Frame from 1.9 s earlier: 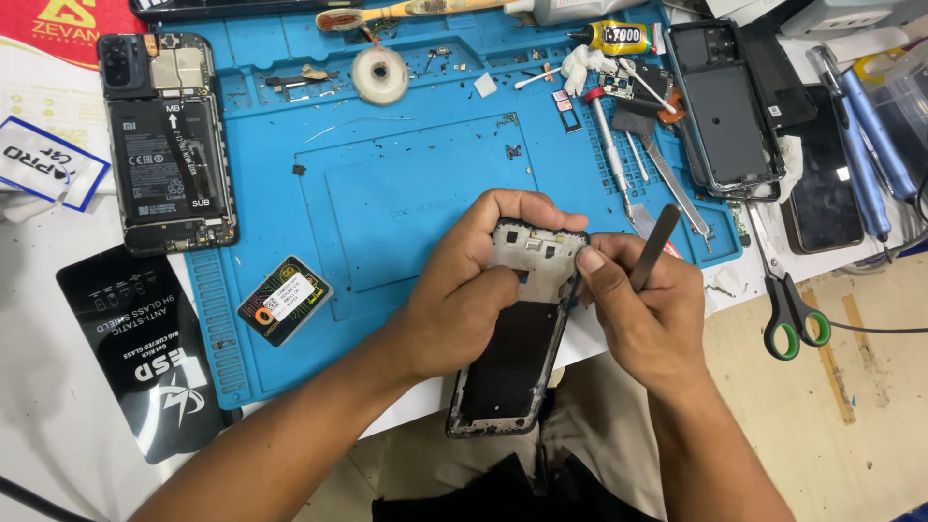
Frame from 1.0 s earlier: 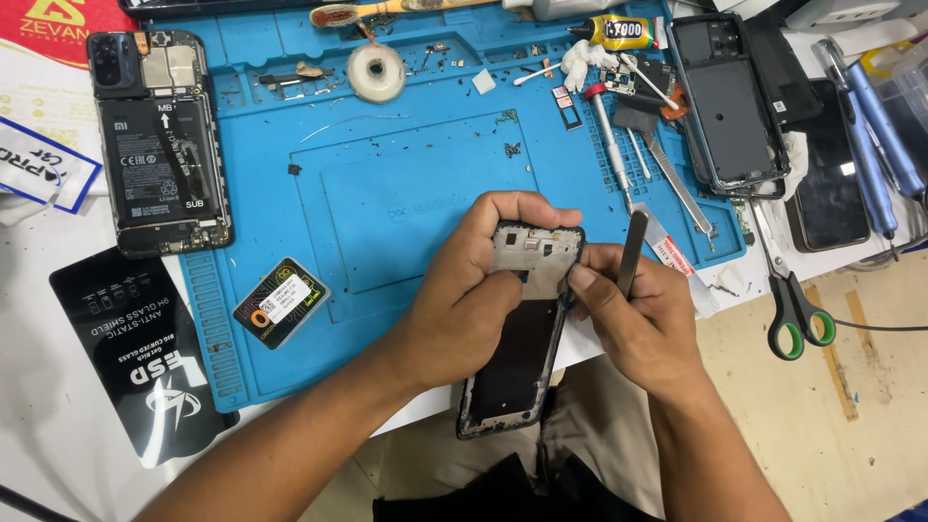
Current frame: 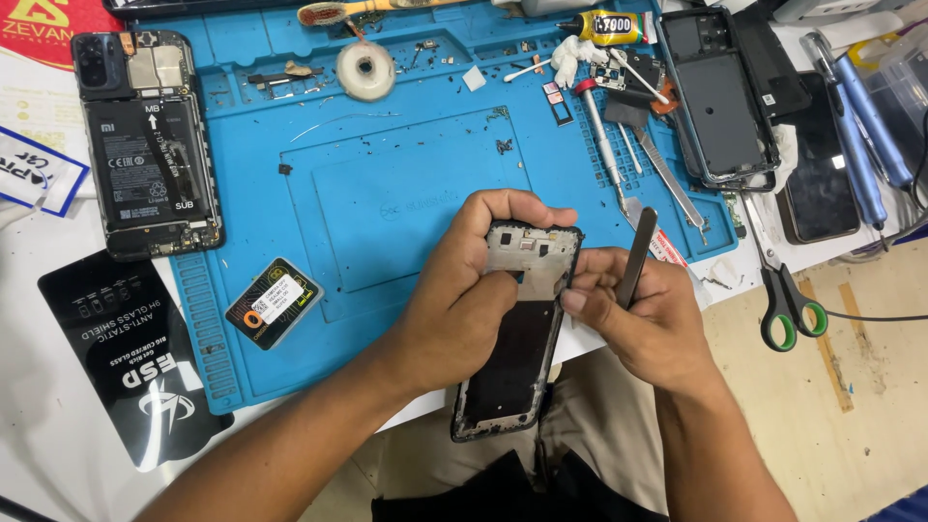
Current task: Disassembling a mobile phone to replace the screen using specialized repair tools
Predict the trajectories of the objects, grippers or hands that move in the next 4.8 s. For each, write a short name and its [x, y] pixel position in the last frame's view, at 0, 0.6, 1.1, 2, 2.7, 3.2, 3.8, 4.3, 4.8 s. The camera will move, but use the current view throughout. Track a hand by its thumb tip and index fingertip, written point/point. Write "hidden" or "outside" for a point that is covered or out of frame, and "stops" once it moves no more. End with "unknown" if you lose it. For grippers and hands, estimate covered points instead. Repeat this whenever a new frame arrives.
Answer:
phone mid-frame chassis: [515, 331] [522, 343] [518, 340] [495, 311] [492, 309] [502, 353] [529, 247] [480, 242] [507, 261]
metal tweezers: [635, 264] [645, 221] [658, 249] [592, 367] [640, 373] [589, 373] [672, 290] [603, 241] [586, 198]
left hand: [501, 286]/[545, 220] [515, 294]/[560, 235] [517, 294]/[555, 236] [479, 266]/[503, 184] [471, 256]/[488, 175] [502, 254]/[535, 217] [446, 202]/[580, 195] [394, 173]/[556, 190] [429, 182]/[584, 219]
right hand: [570, 298]/[566, 271] [612, 225]/[559, 250] [592, 246]/[592, 258] [534, 386]/[546, 377] [606, 354]/[639, 408] [589, 309]/[567, 301] [601, 296]/[575, 287] [609, 274]/[583, 238] [600, 226]/[598, 205]

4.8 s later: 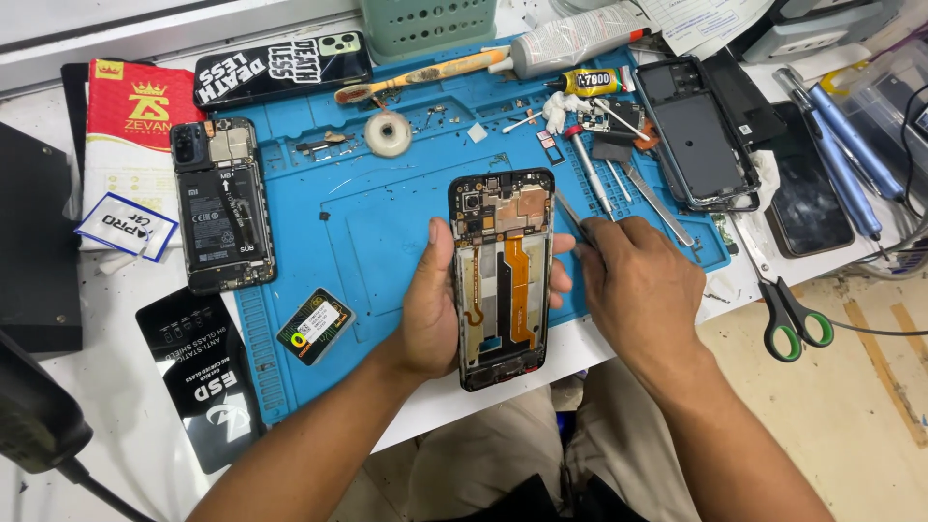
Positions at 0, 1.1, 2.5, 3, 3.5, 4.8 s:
phone mid-frame chassis: [502, 278] [508, 279] [533, 267] stops
metal tweezers: [579, 226] [602, 243] stops
red and white Zevan sleeve: [136, 149] [136, 149] hidden hidden [530, 247] [489, 363]
left hand: [435, 218]/[565, 242] [492, 236]/[493, 230] unknown
right hand: [594, 250]/[591, 231] [538, 372]/[549, 307] [571, 318]/[579, 280] [569, 317]/[582, 276] [612, 265]/[612, 219] [650, 320]/[642, 322]

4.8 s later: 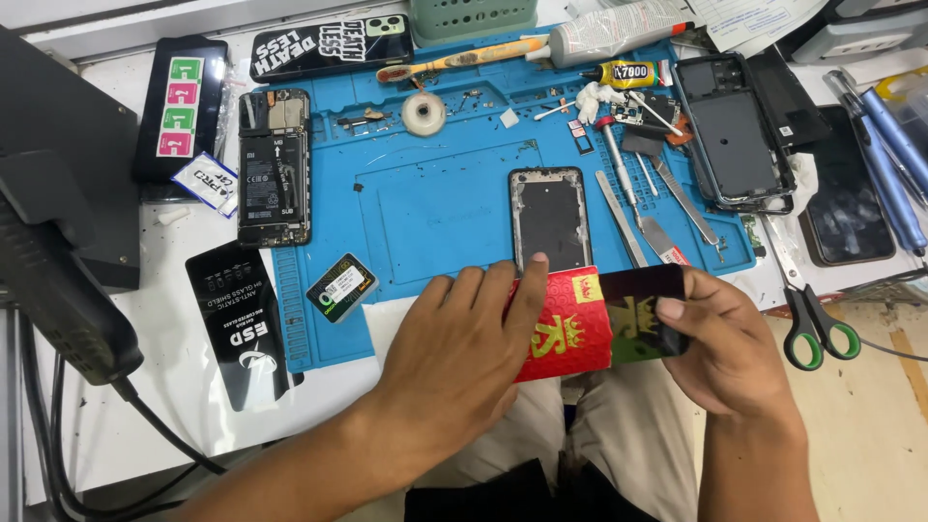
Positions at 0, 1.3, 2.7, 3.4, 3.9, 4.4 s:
red and white Zevan sleeve: [500, 328] [205, 97] stops
replacement phone screen with flex cable: [631, 316] [660, 365] [794, 368] [784, 369] [771, 362] [758, 358]
left hand: [521, 368]/[537, 263] [616, 371]/[675, 377] [726, 387]/[719, 367] [716, 395]/[711, 370] [696, 363]/[685, 379] [685, 336]/[682, 334]
right hand: [664, 302]/[656, 304] [769, 331]/[794, 332] [777, 455]/[706, 320] [774, 458]/[695, 324] [773, 439]/[702, 313] [779, 403]/[712, 324]

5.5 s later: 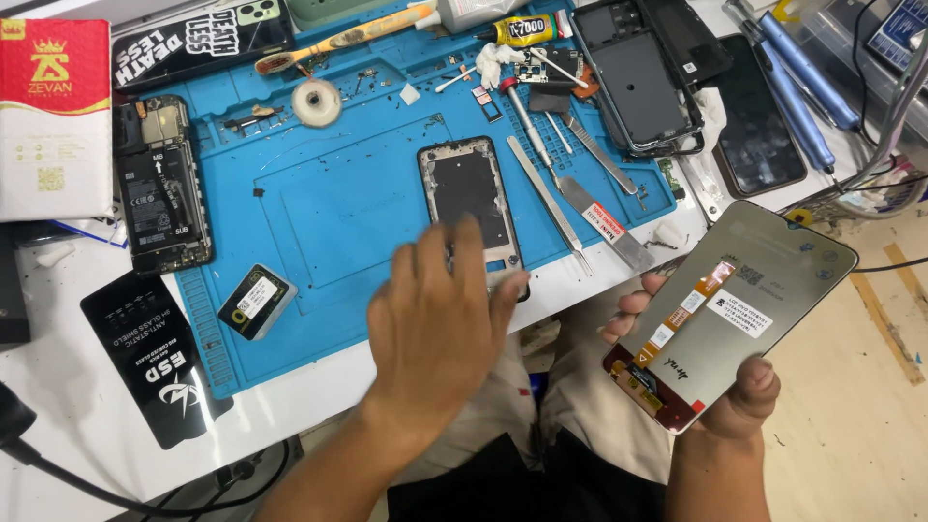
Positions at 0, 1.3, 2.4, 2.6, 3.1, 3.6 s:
phone mid-frame chassis: [471, 212] [446, 203] [439, 222] [450, 219] [469, 245] [498, 254]
replacement phone screen with flex cable: [728, 313] [636, 232] [665, 239] [665, 235] [668, 226] [599, 230]
left hand: [526, 273]/[470, 229] [411, 153]/[478, 128] [420, 192]/[451, 121] [434, 191]/[461, 119] [463, 221]/[487, 148] [495, 255]/[517, 165]
right hand: [755, 366]/[670, 271] [597, 292]/[592, 221] [632, 306]/[634, 232] [633, 298]/[626, 230] [642, 291]/[624, 234] [567, 309]/[573, 230]

